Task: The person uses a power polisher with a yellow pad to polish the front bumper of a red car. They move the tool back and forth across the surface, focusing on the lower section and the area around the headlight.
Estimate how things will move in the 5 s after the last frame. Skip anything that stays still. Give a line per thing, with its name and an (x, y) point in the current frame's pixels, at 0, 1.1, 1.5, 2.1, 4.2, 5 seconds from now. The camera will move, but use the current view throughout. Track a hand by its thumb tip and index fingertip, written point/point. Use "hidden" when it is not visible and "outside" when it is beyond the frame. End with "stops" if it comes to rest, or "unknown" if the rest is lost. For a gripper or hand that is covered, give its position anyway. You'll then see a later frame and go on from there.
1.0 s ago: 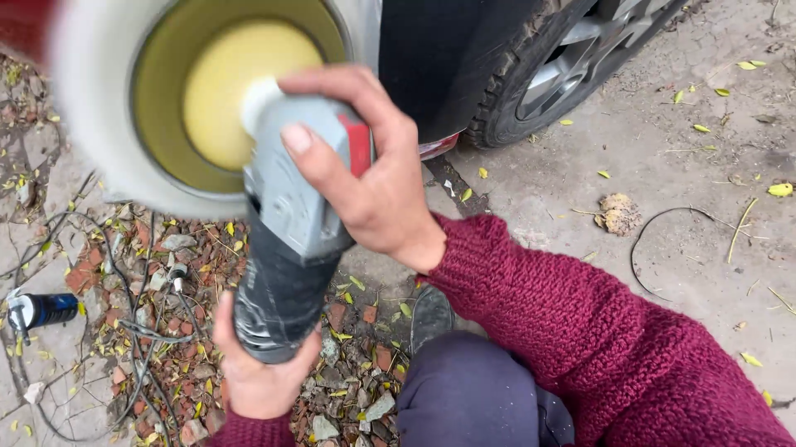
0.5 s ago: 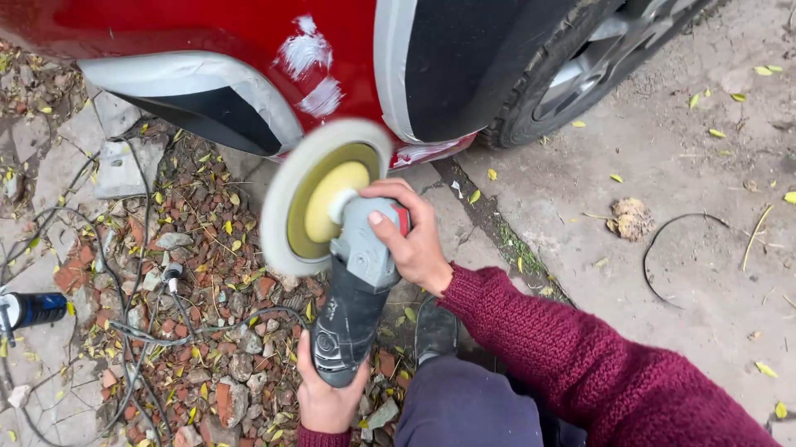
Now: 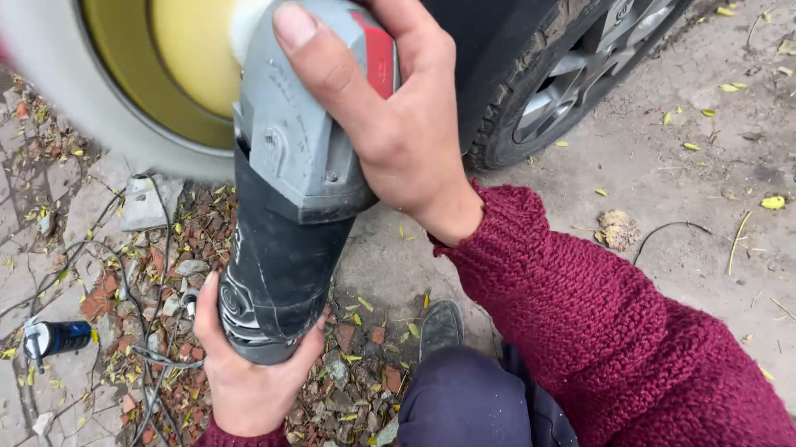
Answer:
power polisher with yellow pad: (289, 143) (219, 195) (222, 199) (320, 244) (121, 291) (313, 238)
left hand: (317, 323)/(203, 275) (344, 348)/(241, 323) (348, 357)/(253, 327) (350, 377)/(267, 334) (282, 377)/(234, 346) (316, 398)/(231, 336)
right hand: (301, 43)/(297, 18) (92, 119)/(119, 90) (94, 142)/(105, 132) (335, 201)/(332, 194) (8, 238)/(33, 196) (342, 207)/(336, 183)

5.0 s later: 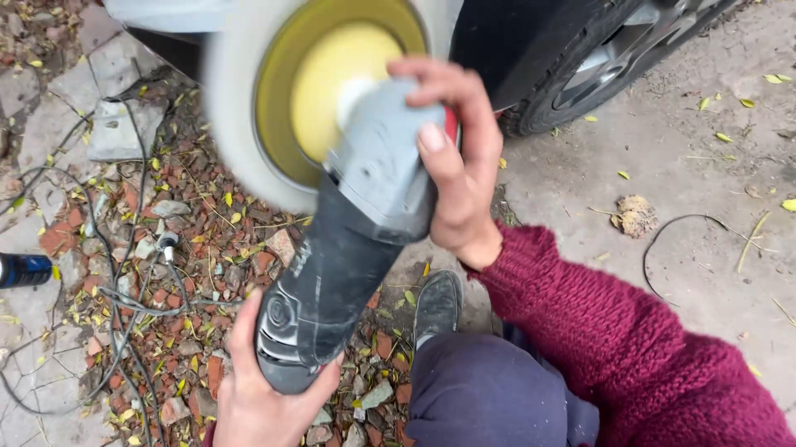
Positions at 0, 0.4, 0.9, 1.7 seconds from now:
power polisher with yellow pad: (361, 180) (356, 139) (371, 183) (227, 210)
left hand: (334, 363)/(242, 286) (341, 353)/(232, 285) (364, 346)/(273, 293) (375, 331)/(281, 304)
right hand: (427, 138)/(413, 109) (449, 74)/(428, 42) (425, 145)/(413, 118) (140, 147)/(139, 102)

